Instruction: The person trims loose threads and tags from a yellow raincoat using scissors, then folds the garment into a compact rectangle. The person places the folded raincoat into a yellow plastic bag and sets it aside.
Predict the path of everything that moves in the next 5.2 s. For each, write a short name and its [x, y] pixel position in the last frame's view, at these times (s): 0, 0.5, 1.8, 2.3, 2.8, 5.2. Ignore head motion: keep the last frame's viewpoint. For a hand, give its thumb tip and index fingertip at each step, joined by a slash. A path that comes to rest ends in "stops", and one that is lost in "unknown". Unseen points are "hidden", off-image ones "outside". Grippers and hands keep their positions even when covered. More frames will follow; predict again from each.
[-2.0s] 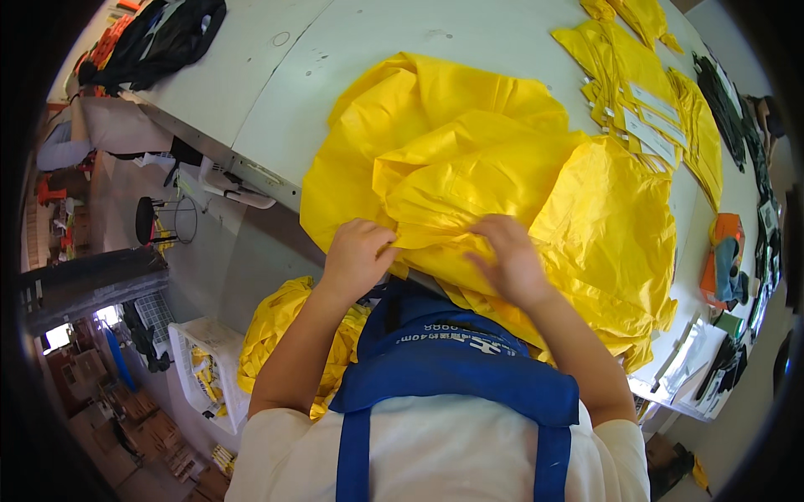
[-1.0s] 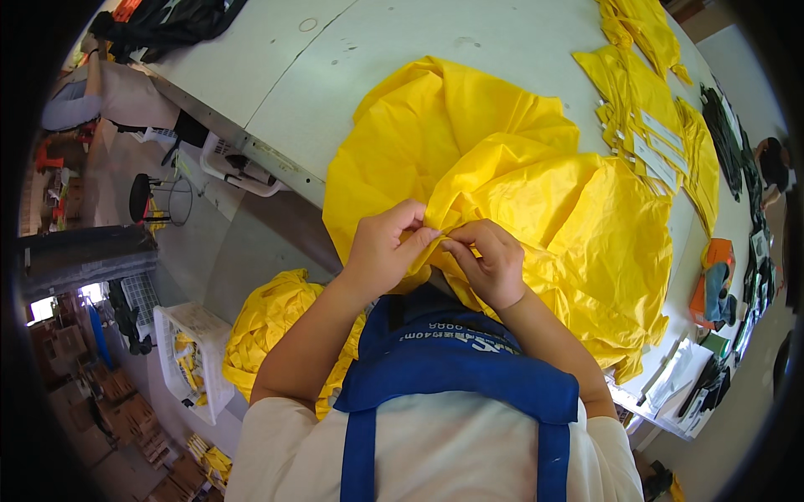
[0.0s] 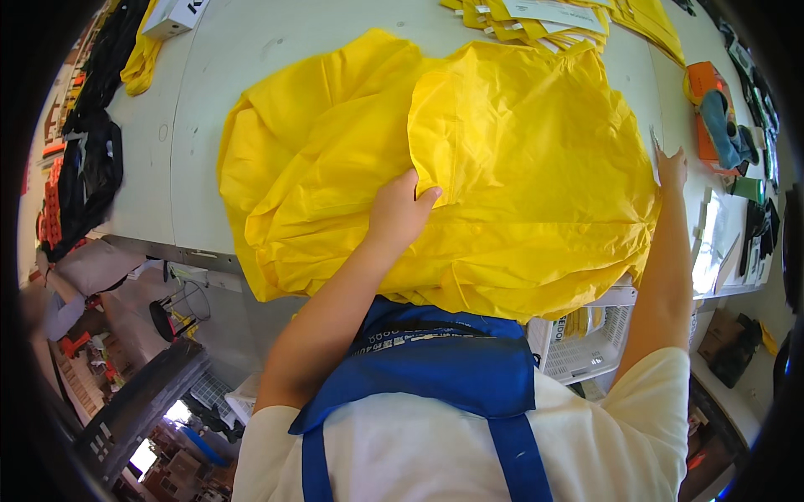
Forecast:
small thread scissors: [658, 153] [647, 104] [487, 215] [652, 122] hidden [660, 132]
left hand: [434, 193]/[423, 177] [435, 172]/[440, 156] [439, 176]/[447, 162] [284, 139]/[255, 121] [279, 81]/[277, 69] unknown
right hand: [660, 147]/[676, 141] [642, 131]/[636, 122] [503, 228]/[497, 194] [646, 123]/[656, 121] [646, 95]/[641, 93] unknown

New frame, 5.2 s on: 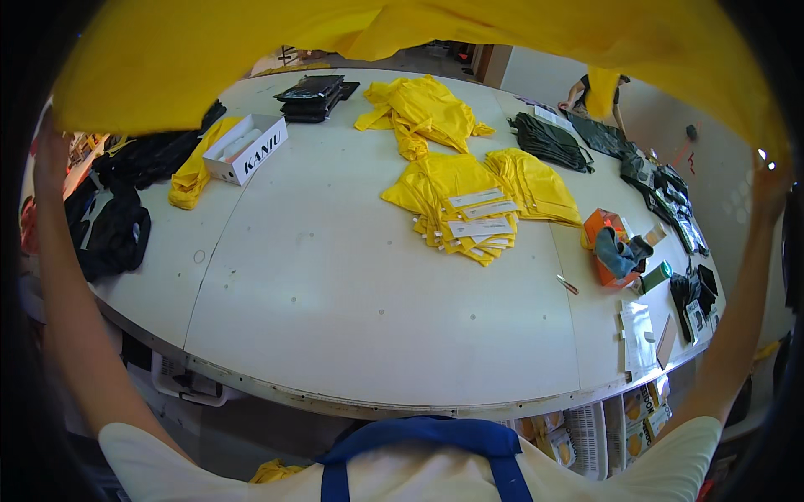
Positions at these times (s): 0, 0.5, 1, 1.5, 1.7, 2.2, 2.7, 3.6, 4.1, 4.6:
yellow raincoat: [402, 25] [358, 281] [359, 306] [378, 287] [410, 268] [360, 245] [366, 288] [378, 300] [427, 314] [452, 321]
left hand: [57, 130]/[69, 114] [172, 328]/[176, 329] [206, 350]/[196, 341] [289, 255]/[280, 241] [282, 242]/[280, 241] [172, 198]/[185, 194] [131, 223]/[138, 223] [247, 338]/[233, 321] [390, 400]/[398, 377] [510, 389]/[520, 366]
right hand: [772, 170]/[769, 154] [553, 343]/[578, 337] [541, 395]/[552, 384] [503, 285]/[498, 259] [579, 215]/[589, 203] [546, 167]/[543, 167] [650, 188]/[647, 189] [523, 359]/[537, 341] [538, 428]/[552, 418] [544, 468]/[538, 471]

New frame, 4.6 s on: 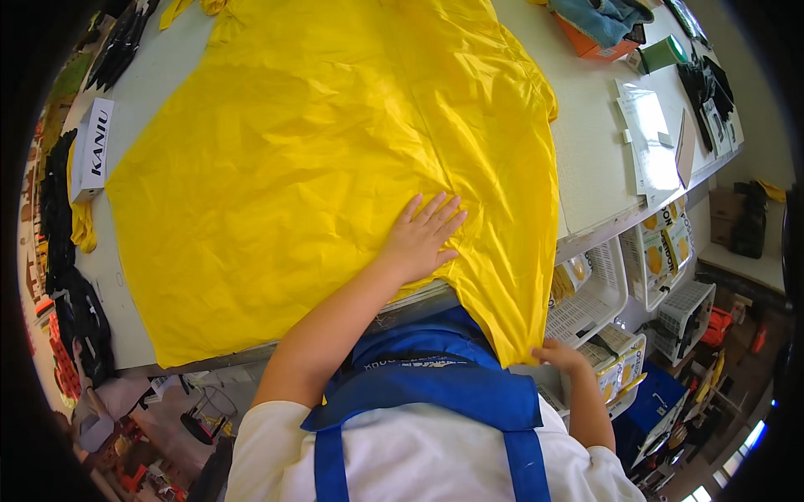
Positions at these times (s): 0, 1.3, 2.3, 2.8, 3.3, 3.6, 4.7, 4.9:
yellow raincoat: [345, 169] [275, 196] [223, 227] [309, 162] [275, 173] [203, 229] [191, 259] [190, 264]
small thread scissors: hidden hidden hidden hidden [498, 82] [546, 73] [352, 270] [369, 247]
left hand: [456, 254]/[464, 213] [308, 225]/[287, 203] [227, 268]/[236, 264] [216, 265]/[224, 256] [261, 258]/[261, 236] [243, 265]/[243, 239] [256, 301]/[257, 284] [255, 297]/[260, 283]
right hand: [537, 344]/[533, 340] [396, 244]/[393, 214] [358, 199]/[345, 191] [534, 108]/[542, 98] [494, 90]/[506, 82] [540, 81]/[534, 71] [307, 269]/[307, 269] [321, 259]/[320, 262]

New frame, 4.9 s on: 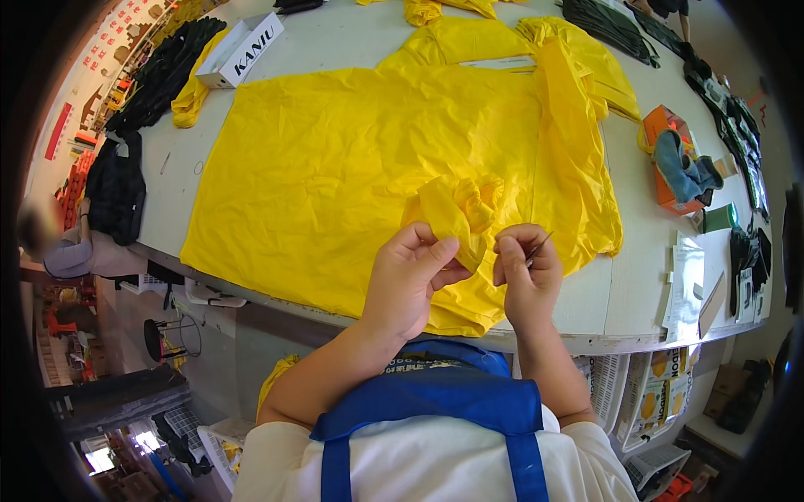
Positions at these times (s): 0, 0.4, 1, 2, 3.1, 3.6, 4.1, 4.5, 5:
yellow raincoat: [408, 188] [411, 187] [411, 190] [390, 190] [347, 201] [360, 195] [385, 198] [363, 208] [358, 205]
small thread scissors: [536, 250] [498, 296] [508, 264] [626, 289] stops
left hand: [451, 239]/[453, 234] [444, 229]/[449, 236] [440, 223]/[451, 220] [381, 300]/[386, 233] [274, 277]/[284, 255] [293, 218]/[294, 213] [275, 252]/[275, 253] [240, 260]/[222, 258] [223, 282]/[225, 281]
right hand: [500, 244]/[500, 245] [479, 256]/[481, 251] [495, 275]/[512, 249] [452, 262]/[428, 255] [443, 301]/[433, 281] [468, 320]/[452, 308] [583, 244]/[587, 224] [531, 296]/[535, 270] [507, 332]/[495, 319]

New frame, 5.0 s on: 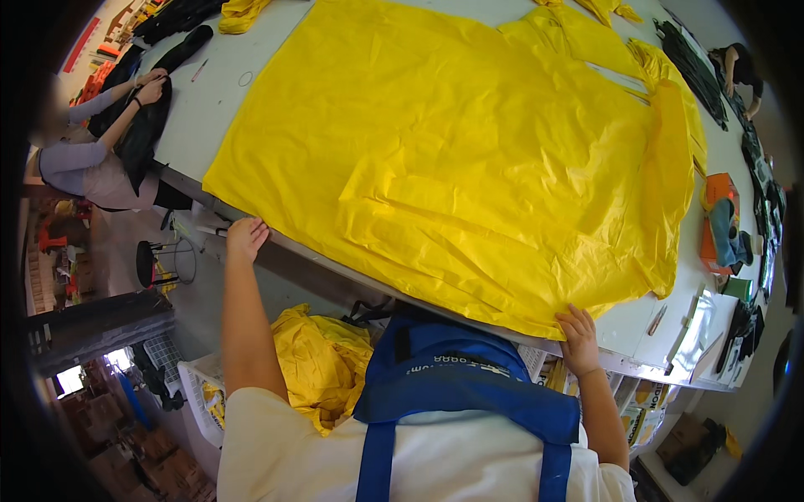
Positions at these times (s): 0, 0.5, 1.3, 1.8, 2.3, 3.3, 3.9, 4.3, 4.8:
yellow raincoat: [452, 169] [448, 191] [512, 173] [539, 208] [555, 211] [589, 212] [575, 217] [575, 211] [527, 185]
left hand: [250, 220]/[253, 219] [252, 236]/[251, 236] [474, 193]/[483, 164] [468, 242]/[475, 214] [499, 202]/[509, 174] [564, 159]/[580, 164] [617, 173]/[606, 170] [626, 152]/[627, 138] [474, 144]/[452, 123]
right hand: [565, 338]/[558, 323] [566, 357]/[557, 340] [644, 253]/[651, 248] [655, 304]/[655, 311] [662, 169]/[681, 162] [617, 219]/[621, 206] [677, 267]/[685, 260] [678, 268]/[683, 257] [586, 209]/[596, 179]

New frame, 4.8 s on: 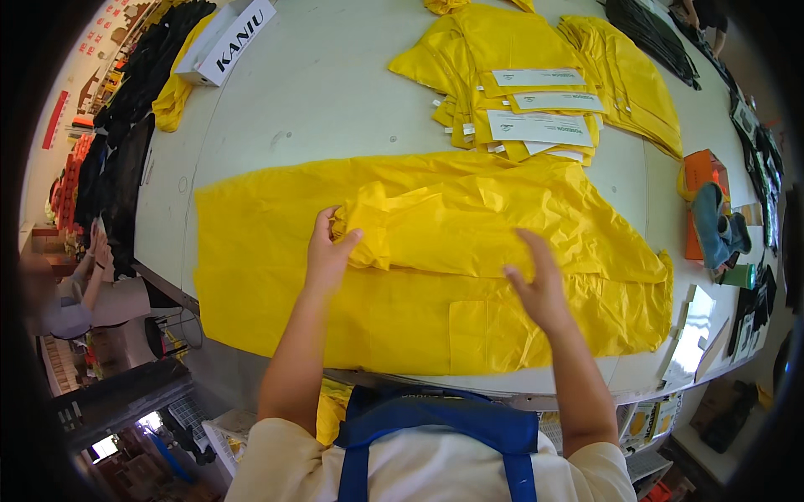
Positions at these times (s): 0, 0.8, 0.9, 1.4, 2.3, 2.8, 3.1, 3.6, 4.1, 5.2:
yellow raincoat: [433, 257] [425, 313] [428, 318] [524, 349] [487, 349] [484, 350] [481, 352] [498, 355] [447, 322] [403, 253]
small thread scissors: [649, 355] [649, 355] [649, 355] [665, 331] [559, 405] [541, 413] [594, 406] [640, 394] [640, 394] hidden
left hand: [362, 233]/[344, 211] [466, 389]/[462, 381] [470, 385]/[465, 364] [482, 379]/[493, 370] [502, 391]/[513, 381] [503, 396]/[514, 387] [505, 392]/[518, 378] [498, 399]/[512, 376] [415, 354]/[433, 344] [322, 214]/[317, 210]
right hand: [503, 276]/[516, 234] [510, 314]/[534, 323] [512, 323]/[538, 332] [664, 326]/[674, 329] [558, 405]/[576, 390] [541, 409]/[552, 397] [654, 344]/[661, 331] [545, 372]/[578, 329] [513, 342]/[532, 342] [558, 195]/[555, 171]

